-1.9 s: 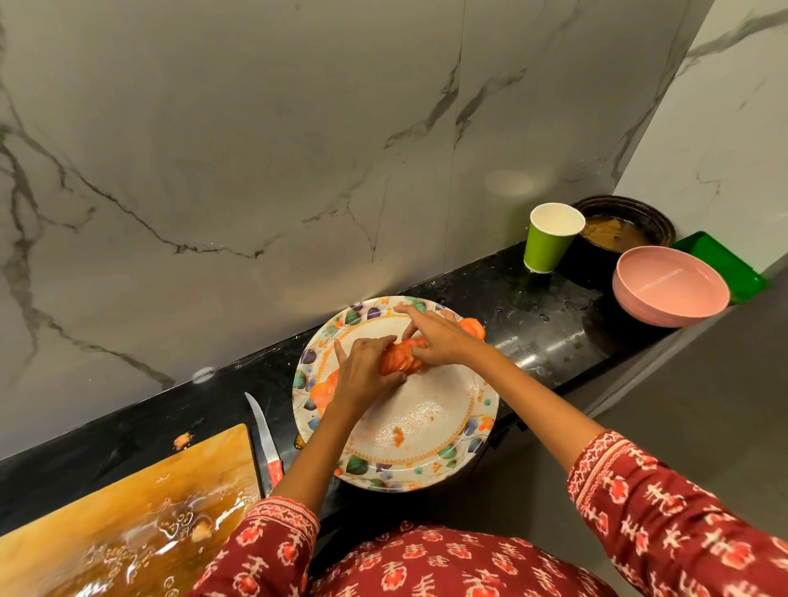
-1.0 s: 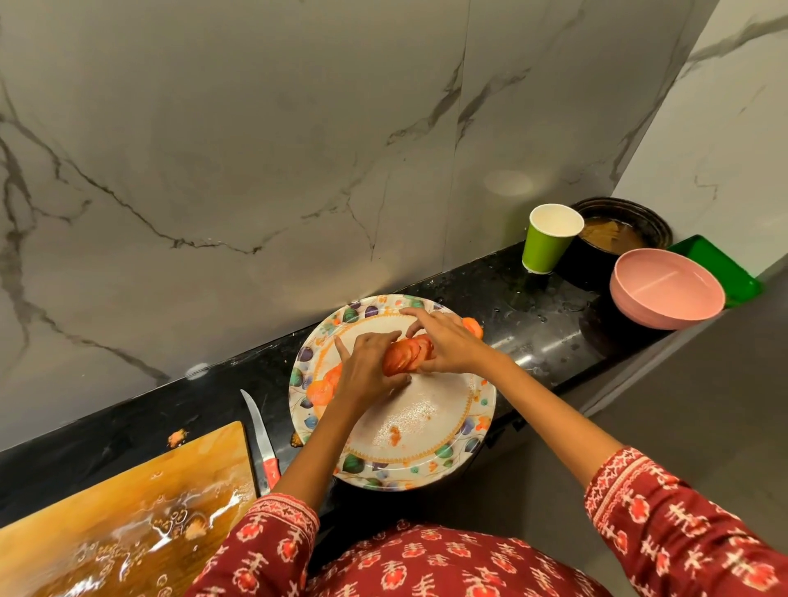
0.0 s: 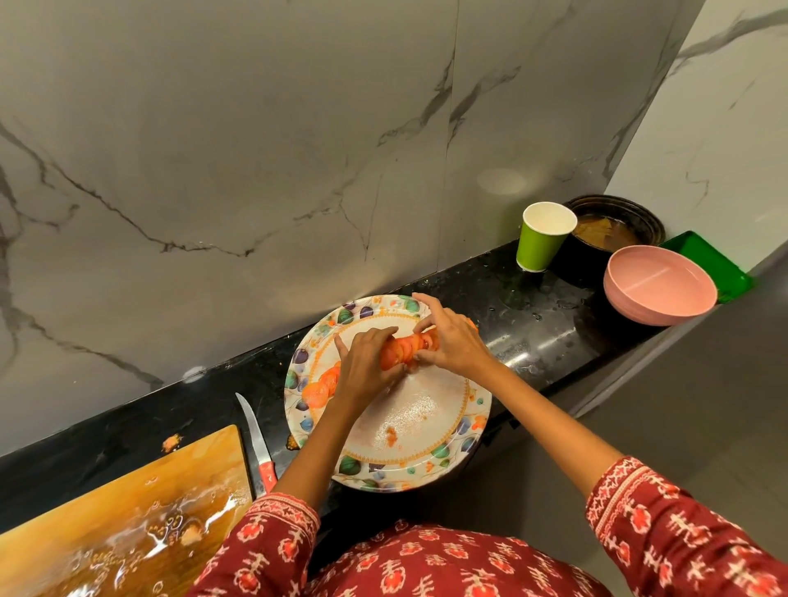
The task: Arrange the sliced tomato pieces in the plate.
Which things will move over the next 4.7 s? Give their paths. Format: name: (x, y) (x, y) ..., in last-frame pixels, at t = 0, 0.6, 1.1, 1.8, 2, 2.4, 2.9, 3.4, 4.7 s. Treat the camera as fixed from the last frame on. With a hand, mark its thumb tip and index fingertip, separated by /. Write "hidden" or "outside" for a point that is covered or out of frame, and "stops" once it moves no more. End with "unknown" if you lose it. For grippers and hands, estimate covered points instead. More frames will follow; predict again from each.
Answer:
left hand: (407, 361)/(394, 327) (408, 363)/(395, 328) (407, 362)/(399, 328) (414, 365)/(401, 329) (418, 364)/(405, 326) (420, 362)/(405, 326) (417, 357)/(404, 326) (415, 359)/(402, 327) (427, 352)/(414, 319)
right hand: (412, 354)/(415, 294) (407, 362)/(404, 302) (411, 362)/(409, 304) (413, 361)/(414, 304) (416, 363)/(418, 303) (411, 363)/(411, 301) (415, 361)/(410, 301) (417, 353)/(415, 295) (427, 333)/(429, 289)

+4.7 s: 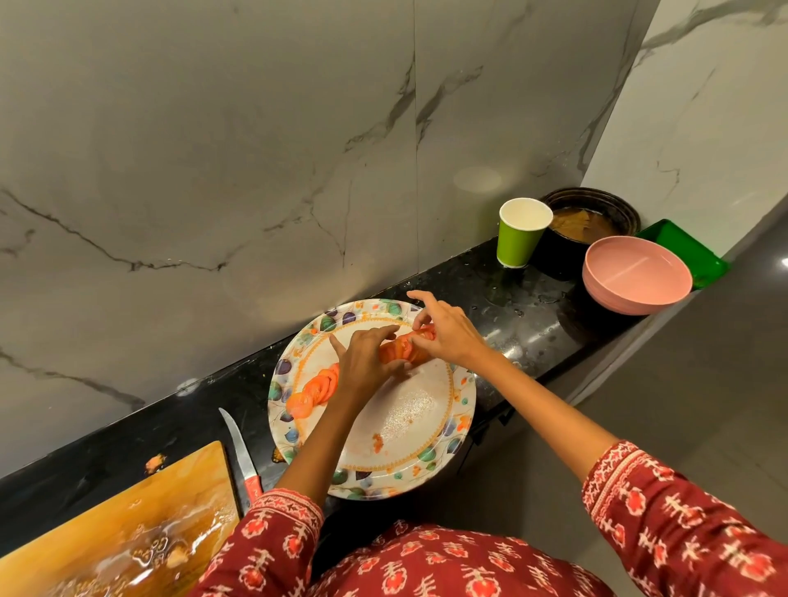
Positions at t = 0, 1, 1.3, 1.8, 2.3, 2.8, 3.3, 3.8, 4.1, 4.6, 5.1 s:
left hand: (410, 355)/(396, 323) (401, 360)/(391, 331) (414, 362)/(403, 324) (413, 357)/(401, 327) (407, 354)/(400, 329) (407, 354)/(400, 326) (407, 354)/(399, 328) (419, 348)/(407, 318) (420, 346)/(407, 318) (419, 360)/(411, 318) (428, 340)/(417, 310)
right hand: (409, 336)/(409, 292) (414, 325)/(413, 289) (428, 330)/(417, 291) (407, 362)/(401, 302) (404, 362)/(401, 302) (403, 360)/(399, 300) (409, 356)/(404, 300) (413, 361)/(409, 298) (416, 356)/(410, 295) (430, 343)/(435, 286) (432, 346)/(436, 305)

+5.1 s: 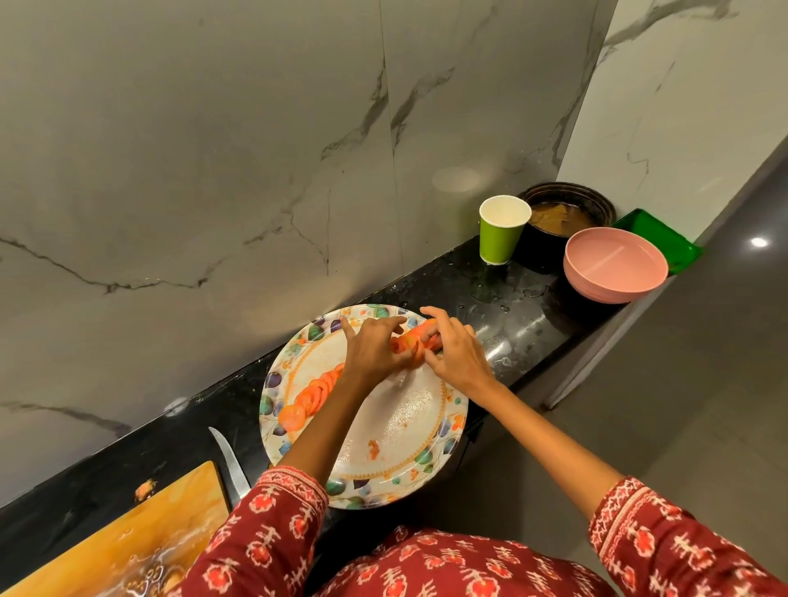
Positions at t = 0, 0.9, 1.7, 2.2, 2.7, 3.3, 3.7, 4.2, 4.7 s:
left hand: (417, 342)/(405, 313) (413, 347)/(398, 318) (412, 351)/(398, 321) (409, 351)/(394, 321) (423, 362)/(404, 319) (428, 352)/(407, 318) (420, 356)/(402, 320) stops
right hand: (421, 348)/(424, 307) (401, 350)/(406, 310) (401, 347)/(398, 313) (412, 337)/(413, 315) (421, 327)/(419, 311) (427, 343)/(415, 306) (419, 349)/(408, 311) (407, 353)/(400, 307) (412, 354)/(406, 303)

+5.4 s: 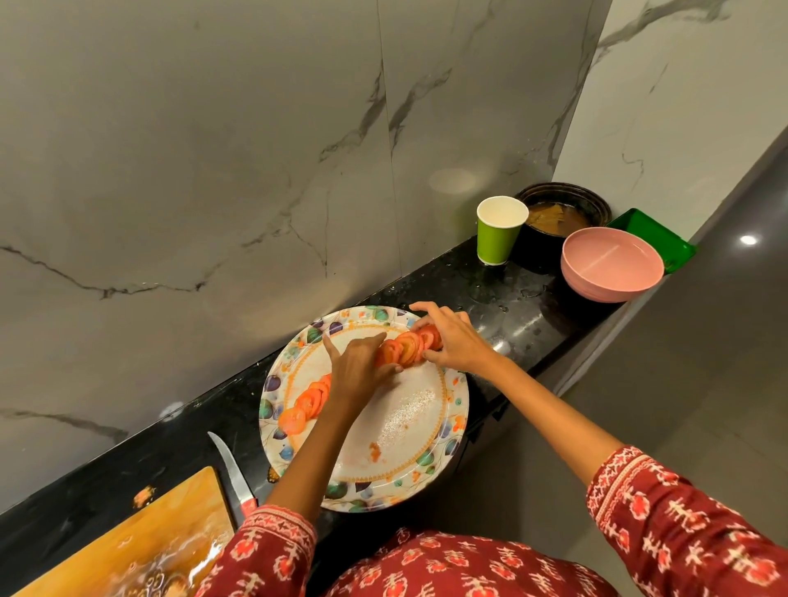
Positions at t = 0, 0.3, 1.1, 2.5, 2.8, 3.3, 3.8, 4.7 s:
left hand: (400, 359)/(384, 327) (402, 358)/(391, 331) (422, 349)/(407, 315) (428, 352)/(413, 321) (433, 351)/(419, 313) (431, 348)/(417, 314) (443, 346)/(425, 314) (443, 345)/(422, 315)
right hand: (421, 353)/(411, 307) (419, 352)/(410, 306) (432, 341)/(427, 299) (436, 347)/(428, 294) (439, 342)/(437, 291) (433, 334)/(436, 291) (438, 334)/(440, 310) (438, 327)/(434, 330)

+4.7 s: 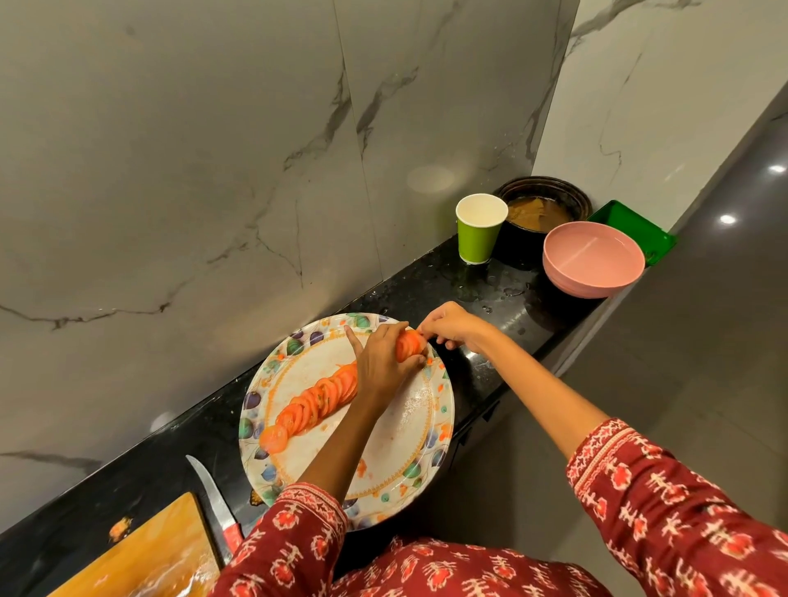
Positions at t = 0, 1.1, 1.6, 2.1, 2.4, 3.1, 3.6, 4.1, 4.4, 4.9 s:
left hand: (426, 351)/(404, 321) (426, 352)/(402, 322) (416, 351)/(392, 322) (263, 410)/(260, 399) (273, 442)/(251, 422) (277, 438)/(261, 428) (294, 434)/(278, 427) (296, 432)/(270, 417) stops
right hand: (422, 332)/(418, 335) (424, 330)/(420, 329) (425, 303)/(426, 313) (415, 333)/(411, 330) (420, 333)/(413, 323) (410, 350)/(405, 341) (404, 361)/(401, 339) (370, 397)/(354, 347) (374, 393)/(350, 351) (369, 387)/(349, 336)

